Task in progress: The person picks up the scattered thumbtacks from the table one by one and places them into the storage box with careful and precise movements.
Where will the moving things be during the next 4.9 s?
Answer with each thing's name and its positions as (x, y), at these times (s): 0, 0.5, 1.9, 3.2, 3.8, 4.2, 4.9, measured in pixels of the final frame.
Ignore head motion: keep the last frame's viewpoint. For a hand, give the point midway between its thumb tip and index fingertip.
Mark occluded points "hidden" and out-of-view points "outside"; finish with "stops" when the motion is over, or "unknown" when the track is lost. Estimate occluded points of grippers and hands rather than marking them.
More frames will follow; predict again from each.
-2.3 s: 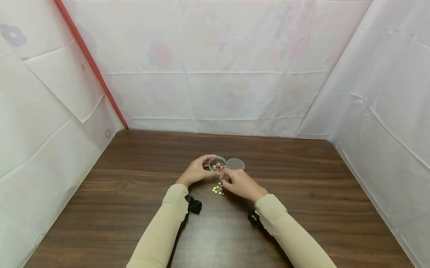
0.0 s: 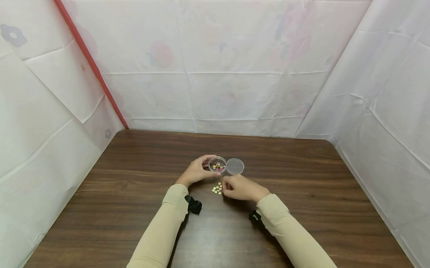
gold thumbtack: (224, 191) (225, 184) (220, 165) hidden hidden hidden hidden
right hand: (219, 192) (219, 185) (216, 166) unknown

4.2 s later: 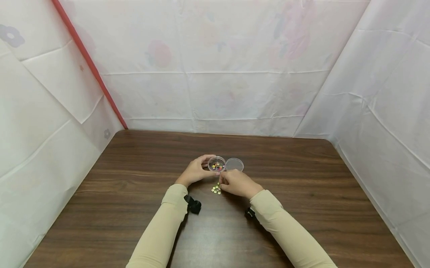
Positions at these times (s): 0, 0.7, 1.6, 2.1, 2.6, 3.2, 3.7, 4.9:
gold thumbtack: (220, 185) (221, 184) (221, 170) (219, 167) (218, 164) hidden hidden hidden
right hand: (215, 186) (216, 184) (216, 171) (215, 168) (212, 165) (217, 164) (218, 173) (213, 184)

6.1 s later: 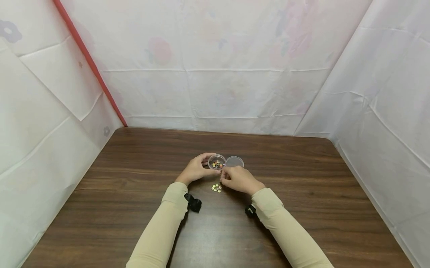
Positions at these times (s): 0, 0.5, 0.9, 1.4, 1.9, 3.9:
gold thumbtack: (221, 179) (221, 179) (222, 173) (221, 167) (218, 163) hidden
right hand: (216, 181) (217, 181) (217, 174) (215, 167) (213, 164) (214, 187)

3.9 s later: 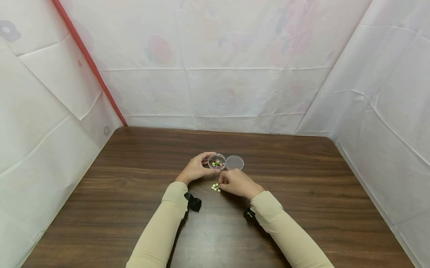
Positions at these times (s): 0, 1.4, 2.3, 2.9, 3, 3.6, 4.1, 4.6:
gold thumbtack: (220, 186) (220, 180) (221, 166) (219, 163) (219, 163) hidden hidden hidden
right hand: (214, 186) (215, 180) (215, 166) (214, 164) (214, 163) (216, 164) (218, 175) (215, 184)

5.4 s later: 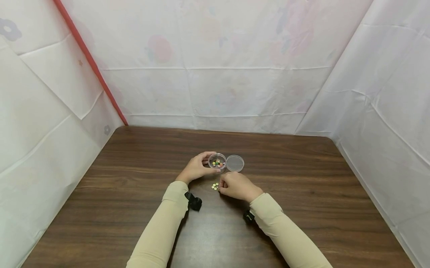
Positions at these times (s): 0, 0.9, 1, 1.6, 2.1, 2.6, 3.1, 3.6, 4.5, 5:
gold thumbtack: (219, 189) (220, 188) (220, 188) (223, 176) (221, 170) (220, 163) (219, 162) hidden hidden hidden
right hand: (215, 190) (218, 187) (218, 187) (217, 177) (216, 171) (214, 164) (213, 162) (214, 161) (214, 176) (212, 186)

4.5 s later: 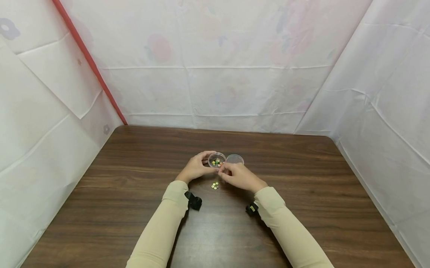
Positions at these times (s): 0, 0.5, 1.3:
right hand: (213, 175) (212, 185) unknown

